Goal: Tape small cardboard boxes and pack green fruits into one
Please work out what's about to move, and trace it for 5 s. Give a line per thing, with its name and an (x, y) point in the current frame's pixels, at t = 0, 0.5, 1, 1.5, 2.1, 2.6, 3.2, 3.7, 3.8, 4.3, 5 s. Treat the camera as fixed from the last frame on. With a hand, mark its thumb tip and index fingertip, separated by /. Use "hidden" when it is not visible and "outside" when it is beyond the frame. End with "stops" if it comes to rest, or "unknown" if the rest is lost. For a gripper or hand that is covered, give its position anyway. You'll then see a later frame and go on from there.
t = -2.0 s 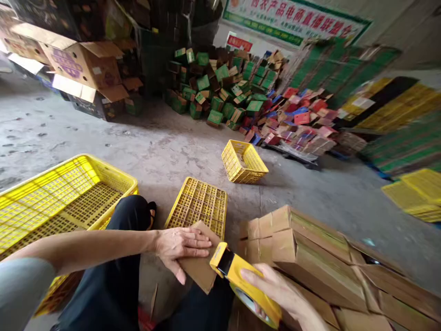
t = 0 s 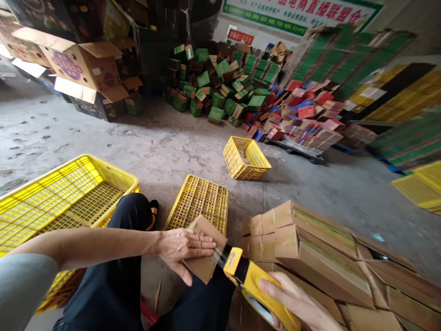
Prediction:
small brown cardboard box: (203, 249) (204, 250) (204, 247) (203, 243) (194, 233) (187, 230) (178, 227) (176, 228) (177, 229) (180, 232) (205, 268)
yellow tape dispenser: (261, 291) (260, 294) (264, 297) (260, 298) (241, 279) (221, 258) (199, 236) (200, 240) (201, 243) (202, 264) (223, 268)
left hand: (189, 289)/(214, 252) (203, 302)/(226, 265) (202, 294)/(223, 263) (207, 288)/(224, 261) (191, 269)/(213, 248) (184, 249)/(203, 234) (187, 203)/(193, 197) (194, 209)/(191, 200) (195, 208)/(191, 202) (189, 195)/(184, 203) (198, 210)/(202, 227)
right hand: (259, 276)/(258, 281) (256, 278)/(256, 284) (262, 283)/(260, 289) (257, 280)/(256, 286) (241, 268)/(238, 272) (222, 252)/(217, 257) (200, 231)/(197, 236) (202, 235)/(198, 241) (202, 238)/(198, 244) (203, 258)/(197, 263) (218, 254)/(222, 270)

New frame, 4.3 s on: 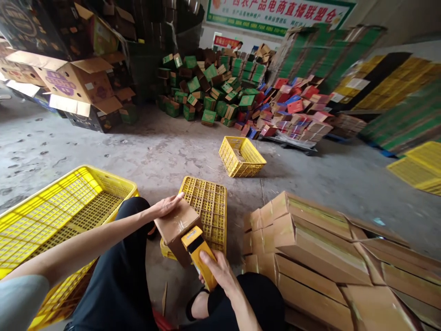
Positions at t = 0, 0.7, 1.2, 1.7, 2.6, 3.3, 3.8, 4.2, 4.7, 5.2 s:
small brown cardboard box: (178, 230) (206, 263) (200, 255) (202, 257) (202, 258) (202, 257) (202, 257) (203, 257) (202, 256) (199, 248)
yellow tape dispenser: (201, 257) (221, 259) (204, 239) (204, 242) (212, 255) (215, 259) (215, 258) (219, 263) (218, 256) (215, 248)
left hand: (184, 194)/(181, 203) (195, 208)/(201, 225) (189, 206)/(198, 210) (190, 222)/(195, 215) (185, 255)/(197, 229) (185, 259)/(198, 231) (189, 269)/(202, 233) (190, 270)/(203, 235) (193, 262)/(206, 231) (193, 250)/(205, 222)
right hand: (201, 250)/(198, 257) (215, 246)/(221, 261) (197, 223)/(199, 237) (198, 228)/(202, 244) (207, 240)/(210, 253) (212, 242)/(214, 258) (211, 243)/(214, 259) (214, 247)/(218, 263) (214, 239)/(216, 256) (211, 231)/(212, 246)

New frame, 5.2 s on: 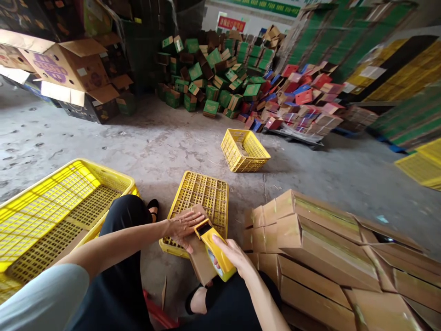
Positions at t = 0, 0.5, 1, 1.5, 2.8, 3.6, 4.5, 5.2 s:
small brown cardboard box: (199, 246) (200, 247) (199, 249) (200, 249) (196, 241) (196, 241) (196, 240) (195, 235)
yellow tape dispenser: (216, 249) (220, 260) (219, 263) (225, 271) (220, 264) (221, 269) (226, 279) (222, 273)
left hand: (192, 249)/(206, 220) (192, 254)/(208, 227) (189, 258)/(209, 233) (191, 254)/(209, 232) (191, 250)/(205, 227) (190, 257)/(206, 232) stops
right hand: (212, 232)/(213, 247) (217, 242)/(217, 259) (216, 243)/(217, 262) (221, 250)/(222, 268) (217, 247)/(218, 262) (217, 252)/(218, 267) (223, 261)/(223, 276) (218, 256)/(219, 271)

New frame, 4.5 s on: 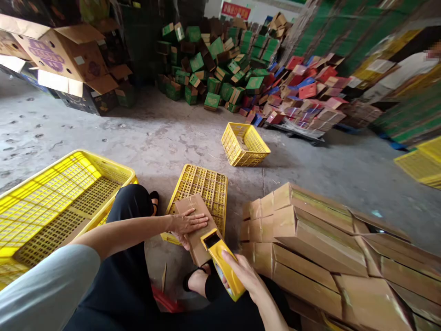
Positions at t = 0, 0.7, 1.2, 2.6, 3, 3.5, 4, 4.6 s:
yellow tape dispenser: (224, 264) (220, 258) (222, 259) (224, 268) (223, 269) (227, 272) (226, 272) (227, 277)
left hand: (191, 247)/(208, 224) (192, 247)/(207, 222) (191, 248)/(209, 224) (192, 255)/(211, 231) stops
right hand: (221, 248)/(222, 261) (217, 243)/(218, 256) (221, 244)/(219, 257) (222, 251)/(222, 266) (221, 252)/(221, 266) (225, 254)/(226, 265) (226, 254)/(224, 267) (226, 258)/(226, 275)

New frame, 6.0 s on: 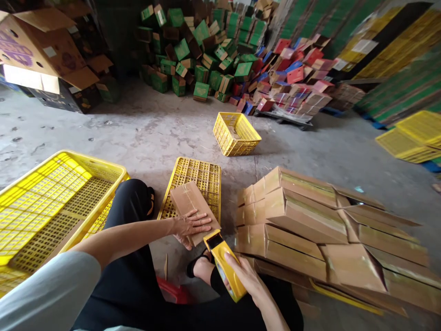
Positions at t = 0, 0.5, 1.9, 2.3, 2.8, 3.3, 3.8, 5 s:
small brown cardboard box: (194, 213) (195, 214) (195, 214) (196, 215) (196, 214) (194, 217) (190, 224) (198, 221)
yellow tape dispenser: (225, 265) (227, 269) (229, 274) (228, 271) (224, 263) (236, 256) (225, 228) (229, 230)
left hand: (191, 249)/(210, 228) (191, 253)/(212, 233) (196, 250)/(215, 235) (199, 210)/(201, 193) (191, 183)/(184, 185) unknown
right hand: (224, 250)/(223, 264) (224, 254)/(224, 270) (226, 253)/(225, 270) (224, 252)/(223, 271) (221, 246)/(221, 261) (231, 238)/(234, 251) (218, 209)/(222, 228) (223, 217)/(227, 225)

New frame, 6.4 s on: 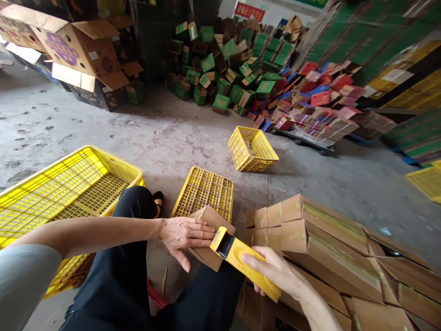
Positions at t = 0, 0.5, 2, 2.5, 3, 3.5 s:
yellow tape dispenser: (246, 263) hidden (260, 278) (258, 277) (257, 283) (255, 283)
left hand: (189, 271)/(215, 243) (187, 264)/(211, 239) (199, 268)/(221, 241) (200, 273)/(225, 245) (203, 271)/(225, 248) (205, 271)/(226, 248)

